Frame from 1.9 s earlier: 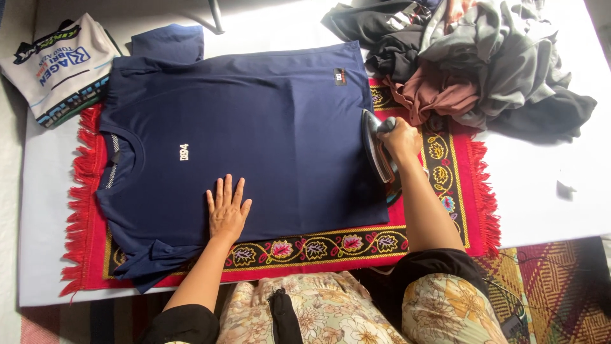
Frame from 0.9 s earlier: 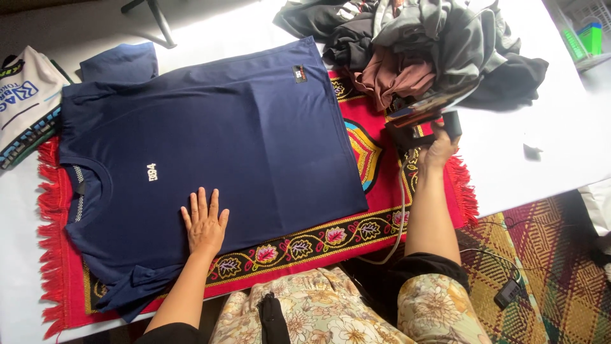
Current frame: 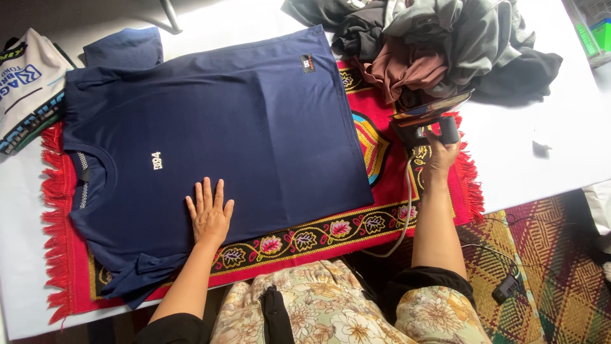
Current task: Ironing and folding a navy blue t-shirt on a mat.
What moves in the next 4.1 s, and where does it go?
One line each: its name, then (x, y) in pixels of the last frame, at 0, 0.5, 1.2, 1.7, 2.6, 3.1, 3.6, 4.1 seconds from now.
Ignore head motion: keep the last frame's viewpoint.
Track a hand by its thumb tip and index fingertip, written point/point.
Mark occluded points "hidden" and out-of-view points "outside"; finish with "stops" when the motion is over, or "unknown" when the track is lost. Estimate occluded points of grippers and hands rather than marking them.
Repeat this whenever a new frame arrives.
navy blue t-shirt: (216, 151) (216, 151) (226, 150) (237, 152) (237, 145) (236, 126) stops
left hand: (232, 201)/(220, 180) (232, 203)/(219, 181) (203, 214)/(190, 197) (137, 252)/(109, 251) (122, 249)/(134, 245) (109, 171)/(123, 171) (104, 213)/(99, 210) (115, 222)/(116, 225)
right hand: (430, 133)/(445, 127) (428, 138)/(444, 130) (374, 172)/(383, 164) (374, 179)/(386, 178) (388, 157)/(385, 151) (381, 124)/(374, 125) (382, 146)/(389, 143) (381, 154)/(383, 157)

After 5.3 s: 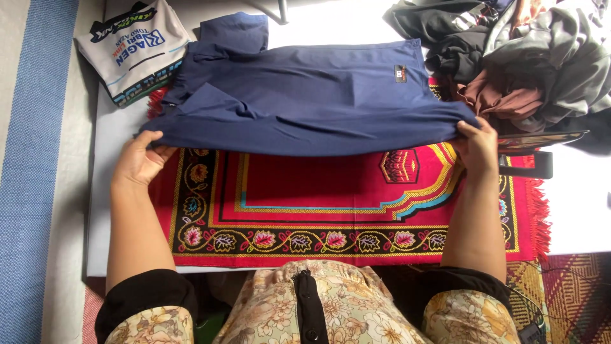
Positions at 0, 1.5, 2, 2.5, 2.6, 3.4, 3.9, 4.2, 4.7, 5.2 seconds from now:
navy blue t-shirt: (305, 98) (307, 139) (311, 141) (311, 142) stops
left hand: (158, 134)/(161, 125) (204, 147)/(196, 139) (218, 149)/(216, 154) (209, 157)/(223, 146) (207, 155)/(221, 144) (219, 138)/(219, 139) (227, 139)/(233, 123) (226, 137)/(232, 122) (234, 122)/(233, 111) (223, 118)/(226, 111)
right hand: (459, 122)/(459, 114) (300, 146)/(298, 145) (258, 150)/(254, 151) (258, 144)/(247, 154) (262, 148)/(249, 154) (290, 123)/(292, 123) (275, 131)/(278, 132) (275, 136)/(269, 122) (279, 141)/(275, 118) (282, 144)/(290, 139)

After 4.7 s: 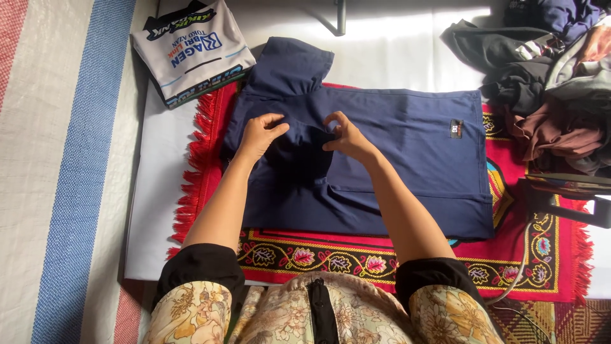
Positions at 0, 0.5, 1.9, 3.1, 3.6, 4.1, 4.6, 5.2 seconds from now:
navy blue t-shirt: (356, 158) (356, 157) (345, 149) (333, 143) stops
electric clothes iron: (568, 194) (568, 194) (568, 194) (568, 194) (568, 194) (568, 194) (568, 194) (562, 170)
left hand: (286, 126)/(285, 116) (276, 122)/(280, 115) (221, 208)/(215, 197) (299, 208)/(291, 177) (296, 204)/(288, 175) (285, 182)/(275, 160) (283, 182)/(271, 160) (279, 186)/(268, 165)
right hand: (326, 149)/(324, 127) (329, 153)/(336, 149) (364, 181)/(370, 175) (433, 183)/(438, 178) (458, 178)/(461, 168) (418, 201)/(436, 177) (480, 197)/(495, 202) (573, 174)/(590, 174)

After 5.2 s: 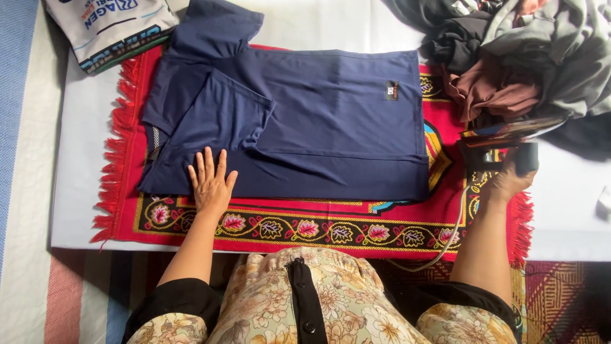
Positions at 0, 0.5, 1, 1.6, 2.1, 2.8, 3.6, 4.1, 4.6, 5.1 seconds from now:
electric clothes iron: (503, 143) (414, 147) (300, 185) (344, 177) (316, 174) (292, 174) (411, 176) (393, 180) (362, 178) (277, 179)
left hand: (235, 172)/(223, 150) (235, 175)/(223, 153) (249, 190)/(226, 154) (249, 191)/(225, 155) (250, 191)/(225, 154) (246, 195)/(226, 153) (246, 194)/(226, 153) (246, 194)/(225, 151) (239, 194)/(215, 152) (166, 181)/(150, 167)
right hand: (514, 146)/(529, 146) (422, 144)/(439, 138) (290, 190)/(299, 175) (336, 174)/(350, 166) (307, 177)/(315, 165) (283, 180)/(288, 171) (404, 176)/(418, 169) (387, 188)/(393, 179) (360, 183)/(364, 174) (274, 183)/(275, 177)

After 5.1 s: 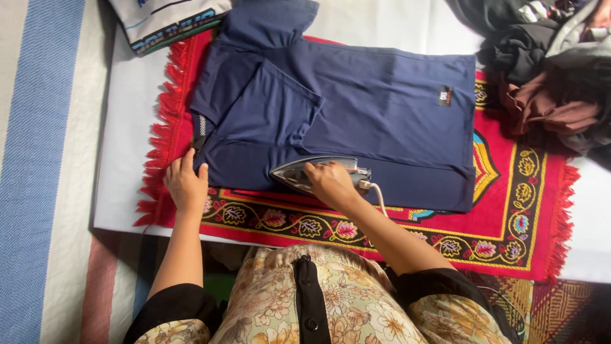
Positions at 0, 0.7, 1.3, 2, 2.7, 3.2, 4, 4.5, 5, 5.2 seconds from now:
navy blue t-shirt: (336, 120) (336, 124) (335, 127) (336, 128) (338, 126) (332, 122) (332, 122) (329, 121) (324, 120) (324, 120)
electric clothes iron: (317, 176) (324, 172) (276, 169) (279, 172) (375, 182) (315, 188) (319, 185) (357, 179) (352, 178) (333, 179)
left hand: (206, 166)/(192, 150) (201, 172)/(195, 174) (200, 183)/(200, 174) (201, 178)/(200, 178) (200, 164)/(194, 158) (252, 169)/(242, 144) (239, 170)/(229, 145) (244, 180)/(242, 190) (236, 177)/(238, 183) (235, 177)/(238, 182)
right hand: (311, 179)/(314, 173) (311, 172)/(321, 162) (269, 169)/(269, 158) (271, 170)/(271, 160) (363, 180)/(378, 173) (310, 193)/(307, 186) (312, 189)/(315, 184) (346, 176)/(356, 167) (340, 174)/(351, 165) (326, 176)/(329, 172)

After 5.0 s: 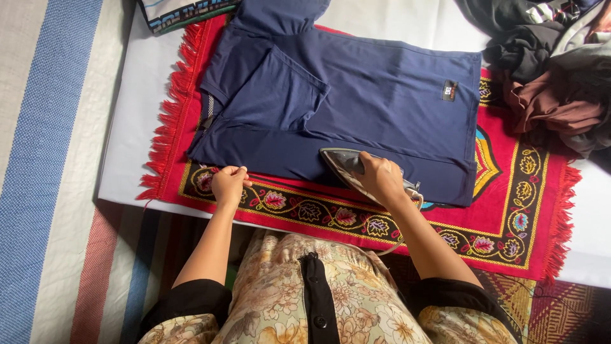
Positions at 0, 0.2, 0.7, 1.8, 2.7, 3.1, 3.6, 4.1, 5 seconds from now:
navy blue t-shirt: (339, 113) (339, 113) (339, 113) (351, 117) (343, 114) stops
electric clothes iron: (364, 175) (344, 175) (342, 170) (294, 159) (447, 189) (414, 183) (448, 186) (476, 197) (547, 189)
left hand: (245, 167)/(246, 174) (243, 167)/(246, 172) (243, 168)/(245, 171) (212, 157)/(205, 161) (204, 157)/(196, 160) (289, 154)/(285, 135) (327, 173)/(328, 147) stops
right hand: (352, 171)/(363, 162) (337, 172)/(340, 167) (329, 165)/(339, 156) (282, 160)/(288, 148) (440, 185)/(456, 172) (407, 179)/(412, 173) (439, 182)/(453, 176) (473, 193)/(488, 186) (559, 191)/(566, 184)

